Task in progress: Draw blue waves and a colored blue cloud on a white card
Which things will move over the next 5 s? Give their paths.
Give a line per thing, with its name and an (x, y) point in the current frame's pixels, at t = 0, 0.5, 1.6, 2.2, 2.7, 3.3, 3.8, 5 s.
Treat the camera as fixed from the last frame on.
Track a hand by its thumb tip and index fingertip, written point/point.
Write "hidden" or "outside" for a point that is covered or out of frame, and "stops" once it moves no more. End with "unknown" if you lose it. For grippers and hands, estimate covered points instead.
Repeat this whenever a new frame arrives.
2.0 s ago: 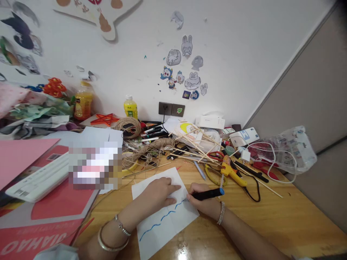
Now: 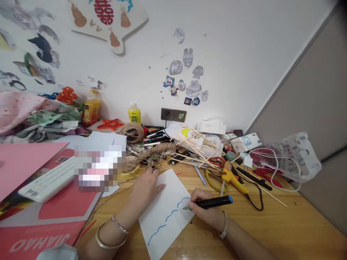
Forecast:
black marker with blue end: (211, 203) (204, 207) (204, 207) (206, 204) (206, 203) (208, 196) (216, 191) (200, 211)
white card with blue waves: (163, 210) (162, 210) (162, 210) (162, 210) (162, 210) (162, 210) (164, 210) (169, 203)
left hand: (162, 184)/(159, 178) (172, 206)/(174, 185) (172, 206)/(175, 185) (172, 206)/(175, 185) (172, 206)/(175, 185) (172, 205)/(175, 185) (167, 205)/(171, 186) (171, 205)/(176, 188)
right hand: (188, 202)/(192, 208) (183, 211)/(189, 215) (184, 209)/(189, 214) (187, 205)/(191, 210) (188, 203)/(192, 209) (191, 201)/(195, 205) (196, 187)/(198, 192) (178, 215)/(183, 222)

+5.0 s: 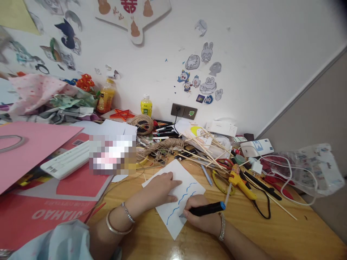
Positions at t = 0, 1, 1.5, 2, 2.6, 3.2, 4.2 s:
black marker with blue end: (205, 209) (207, 209) (207, 209) (209, 206) (209, 204) (220, 194) (207, 208)
left hand: (176, 199)/(182, 184) (177, 227)/(182, 185) (177, 226)/(182, 185) (177, 226)/(183, 185) (176, 226)/(183, 185) (173, 227)/(182, 187) (179, 213)/(182, 184)
right hand: (182, 209)/(187, 218) (184, 210)/(189, 217) (184, 207)/(189, 216) (186, 204)/(192, 213) (189, 201)/(194, 210) (199, 188)/(202, 197) (184, 209)/(188, 216)

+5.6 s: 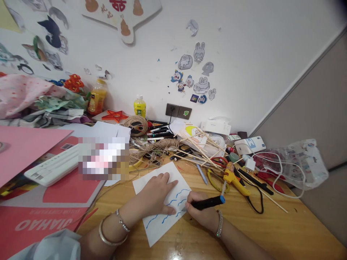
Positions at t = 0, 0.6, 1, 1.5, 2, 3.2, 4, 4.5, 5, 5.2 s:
black marker with blue end: (206, 204) (213, 194) (205, 203) (205, 205) (206, 201) (222, 188) (199, 215) (200, 216) stops
white card with blue waves: (163, 201) (158, 204) (158, 203) (157, 203) (157, 203) (169, 195) stops
left hand: (173, 215)/(177, 184) (173, 194)/(169, 188) (178, 213)/(180, 189) (177, 213)/(182, 187) (178, 212)/(182, 186) (162, 202)/(170, 179) (169, 223)/(177, 187) stops
right hand: (185, 204)/(191, 211) (193, 193)/(196, 199) (186, 205)/(189, 211) (185, 204)/(189, 211) (188, 202)/(192, 209) (200, 183)/(205, 191) (176, 222)/(182, 226) (177, 218)/(183, 225) (178, 215)/(184, 223) (178, 213)/(185, 221)

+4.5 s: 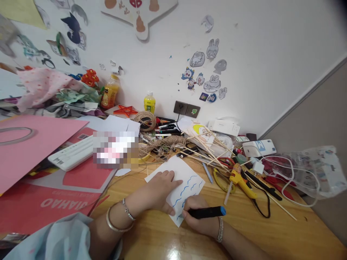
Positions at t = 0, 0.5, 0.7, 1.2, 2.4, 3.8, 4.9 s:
black marker with blue end: (205, 212) (207, 211) (206, 211) (206, 212) (209, 206) (213, 196) (211, 197)
right hand: (181, 212)/(187, 219) (182, 210)/(188, 218) (183, 207)/(189, 216) (182, 207)/(189, 217) (186, 203)/(193, 212) (193, 191)/(197, 199) (193, 190)/(198, 200)

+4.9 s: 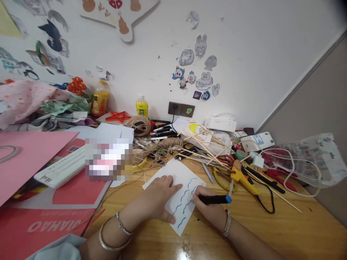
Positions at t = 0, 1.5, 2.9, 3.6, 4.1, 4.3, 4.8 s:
black marker with blue end: (213, 199) (210, 213) (229, 185) (225, 191) (216, 197) (216, 194) (216, 198)
white card with blue waves: (176, 194) (176, 194) (175, 195) (171, 200) stops
left hand: (175, 225)/(183, 187) (175, 225)/(183, 186) (174, 197)/(175, 179) (172, 186)/(172, 176) (179, 198)/(178, 182) (179, 184)/(178, 179) (182, 167)/(186, 164)
right hand: (193, 194)/(199, 204) (185, 211)/(190, 220) (207, 176)/(209, 185) (203, 181)/(204, 182) (196, 198)/(200, 204) (195, 195)/(199, 201) (195, 199)/(198, 205)

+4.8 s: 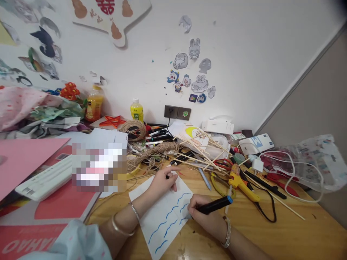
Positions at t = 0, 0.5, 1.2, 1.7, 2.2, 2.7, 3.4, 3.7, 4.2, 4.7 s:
black marker with blue end: (213, 207) (211, 211) (220, 204) (216, 202) (217, 203) (220, 200) (216, 197) stops
small black marker cap: hidden (169, 179) (168, 178) (172, 183) (172, 184) (171, 183) (174, 187) stops
left hand: (177, 174)/(181, 169) (178, 177)/(181, 177) (177, 179)/(180, 179) (178, 186)/(183, 186) (178, 188)/(184, 187) (178, 188)/(183, 187) (179, 190)/(185, 190) (179, 191)/(185, 191) (180, 191)/(186, 192) (181, 193)/(186, 194)
right hand: (191, 209)/(194, 215) (189, 211)/(192, 220) (197, 198)/(200, 208) (195, 202)/(200, 211) (196, 201)/(200, 210) (198, 195)/(202, 204) (194, 194)/(198, 202) (194, 195)/(198, 204) (194, 193)/(199, 203) (195, 193)/(200, 202)

